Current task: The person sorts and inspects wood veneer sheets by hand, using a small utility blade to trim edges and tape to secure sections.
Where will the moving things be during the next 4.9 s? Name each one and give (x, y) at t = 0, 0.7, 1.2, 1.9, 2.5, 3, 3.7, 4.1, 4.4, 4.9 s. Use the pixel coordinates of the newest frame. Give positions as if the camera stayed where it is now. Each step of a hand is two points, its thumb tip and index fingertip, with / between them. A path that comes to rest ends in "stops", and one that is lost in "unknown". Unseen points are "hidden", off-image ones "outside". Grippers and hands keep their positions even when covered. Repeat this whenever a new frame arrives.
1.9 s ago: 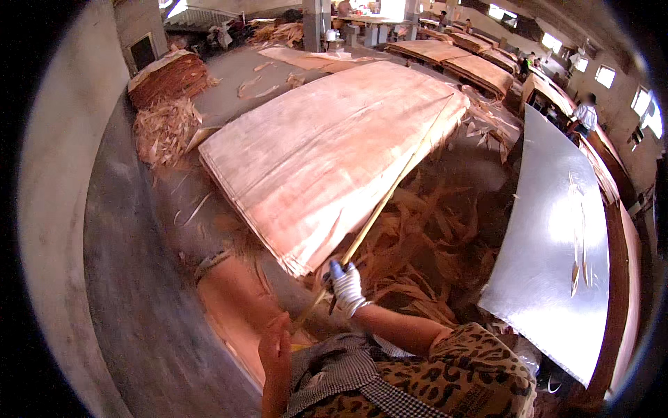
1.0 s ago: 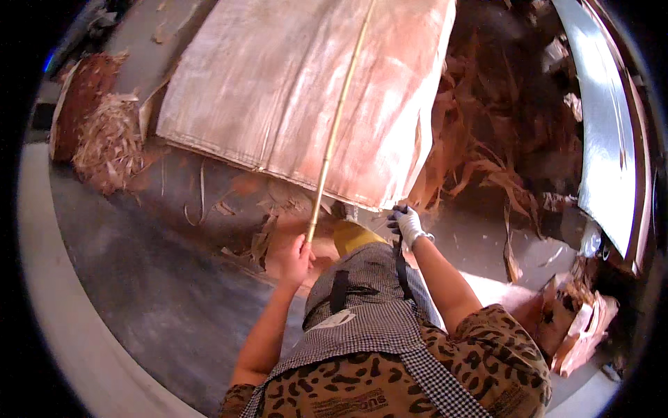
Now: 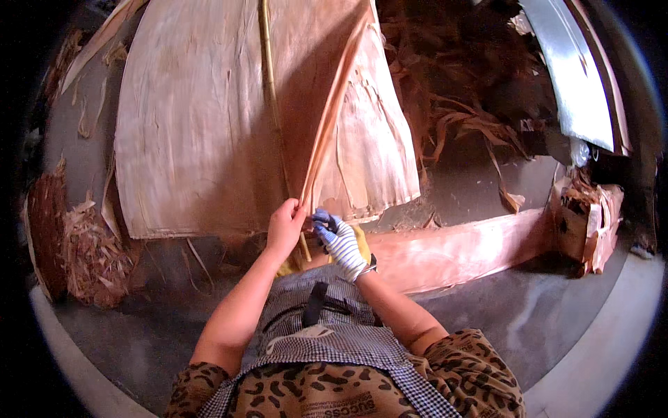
large veneer sheet with holes: (282, 110) (280, 118) (265, 117) (273, 105) (263, 63) (250, 62) (233, 97) (228, 73) (231, 59) (303, 51)
small black utility knife: hidden hidden hidden hidden hidden hidden (292, 310) (307, 308) (313, 300) (428, 331)
left hand: (306, 209)/(303, 210) (294, 206)/(295, 211) (274, 206)/(277, 206) (298, 201)/(298, 196) (194, 212)/(196, 211) (234, 230)/(233, 231) (157, 228)/(167, 223) (166, 237)/(174, 232) (180, 236)/(187, 231) (248, 241)/(257, 239)
right hand: (316, 228)/(315, 217) (371, 217)/(375, 215) (293, 210)/(305, 202) (391, 231)/(389, 235) (269, 247)/(272, 244) (305, 234)/(306, 235) (285, 264)/(297, 267) (298, 257)/(307, 263) (311, 253)/(317, 261) (439, 299)/(439, 305)

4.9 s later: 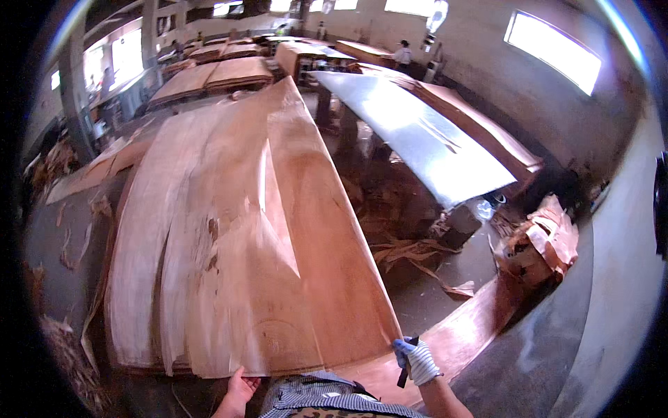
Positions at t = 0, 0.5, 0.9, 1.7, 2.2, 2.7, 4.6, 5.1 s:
large veneer sheet with holes: (261, 235) (360, 195) (409, 169) (416, 151) (398, 150) (396, 155) (410, 159) (411, 161)
small black utility knife: (405, 371) (495, 287) (531, 224) (514, 180) (500, 175) (502, 181) hidden hidden
left hand: (241, 367)/(248, 368) (335, 302)/(342, 305) (423, 235)/(428, 239) (485, 191)/(481, 190) (461, 199)/(463, 203) (461, 209)/(464, 212) stops
right hand: (396, 342)/(400, 348) (489, 266)/(492, 271) (523, 212)/(526, 215) (511, 183)/(512, 183) (496, 176)/(498, 178) (498, 182)/(501, 184) (520, 208)/(521, 209) (501, 208)/(503, 209)

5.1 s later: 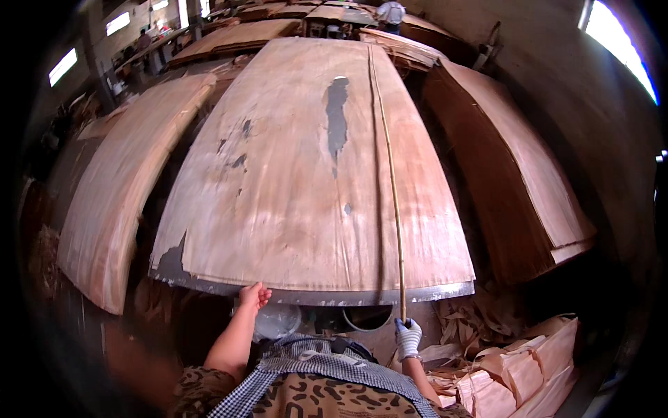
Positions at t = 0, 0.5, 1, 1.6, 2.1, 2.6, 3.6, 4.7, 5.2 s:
long bamboo stick: (394, 183) (318, 172) (307, 166) (307, 166) (307, 166) (307, 166) (280, 156) (239, 269) (239, 269)
large veneer sheet with holes: (311, 167) (302, 177) (311, 164) stops
small black utility knife: hidden hidden hidden hidden hidden (400, 409) (432, 376) hidden hidden
left hand: (259, 282)/(263, 289) (265, 287)/(273, 296) (253, 317)/(253, 327) (305, 329)/(296, 331) (351, 366)/(341, 364) (360, 335)/(355, 330) (236, 278)/(232, 272) outside (395, 408)/(388, 417)
right hand: (396, 320)/(398, 324) (343, 305)/(345, 312) (337, 328)/(341, 330) (356, 391)/(358, 392) outside (399, 410)/(399, 406) (432, 381)/(432, 375) (320, 334)/(319, 334) (301, 278)/(301, 276)

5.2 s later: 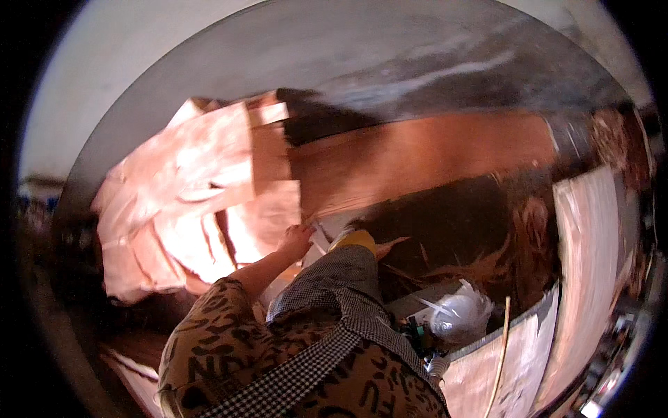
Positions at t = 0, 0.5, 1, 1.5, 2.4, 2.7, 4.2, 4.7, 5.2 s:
small black utility knife: hidden hidden (292, 280) (272, 295) (238, 253) (228, 239) hidden (278, 267) (485, 366)
long veneer strip: (266, 217) (266, 217) (269, 227) (227, 230) (237, 222) (220, 226) (212, 227) (213, 218) (280, 242)
bunch of torn veneer offcuts: (188, 172) (188, 172) (188, 172) (185, 164) (148, 196) (147, 219) (172, 184) (154, 186) (142, 192)
left hand: (311, 246)/(314, 231) (246, 258)/(248, 236) (241, 252)/(242, 249) (164, 246)/(164, 235) (210, 230)/(220, 218) (209, 273)/(209, 261) (147, 229)/(147, 216) (135, 228)/(135, 214) (138, 222)/(135, 210)
right hand: (434, 352)/(433, 352) (398, 310)/(406, 303) (299, 253)/(300, 256) (283, 259)/(286, 266) (244, 256)/(242, 248) (212, 223)/(217, 208) (277, 235)/(280, 243) (290, 236)/(299, 240) (523, 348)/(525, 345)

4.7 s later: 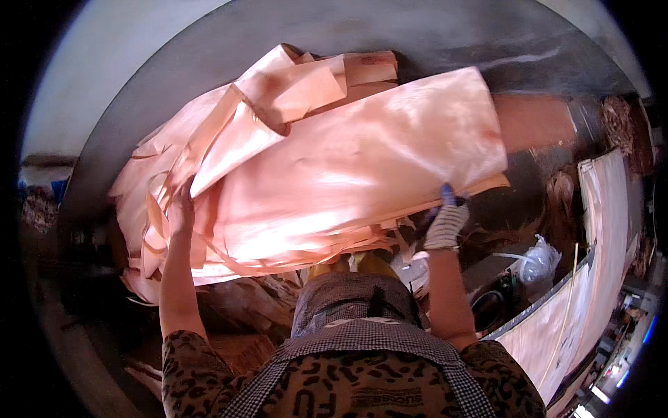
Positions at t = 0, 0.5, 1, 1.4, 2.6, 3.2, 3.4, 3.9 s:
small black utility knife: (426, 222) (580, 292) outside outside outside outside outside outside
long veneer strip: (344, 167) (364, 209) (405, 296) (387, 348) outside outside outside outside
bunch of torn veneer offcuts: (235, 131) (221, 136) (249, 134) (278, 200) stops
left hand: (188, 196)/(190, 176) (192, 188)/(190, 171) (215, 180)/(211, 164) (313, 306)/(339, 280) (423, 298)/(429, 286) unknown
right hand: (447, 185)/(450, 190) (605, 269)/(604, 269) unknown

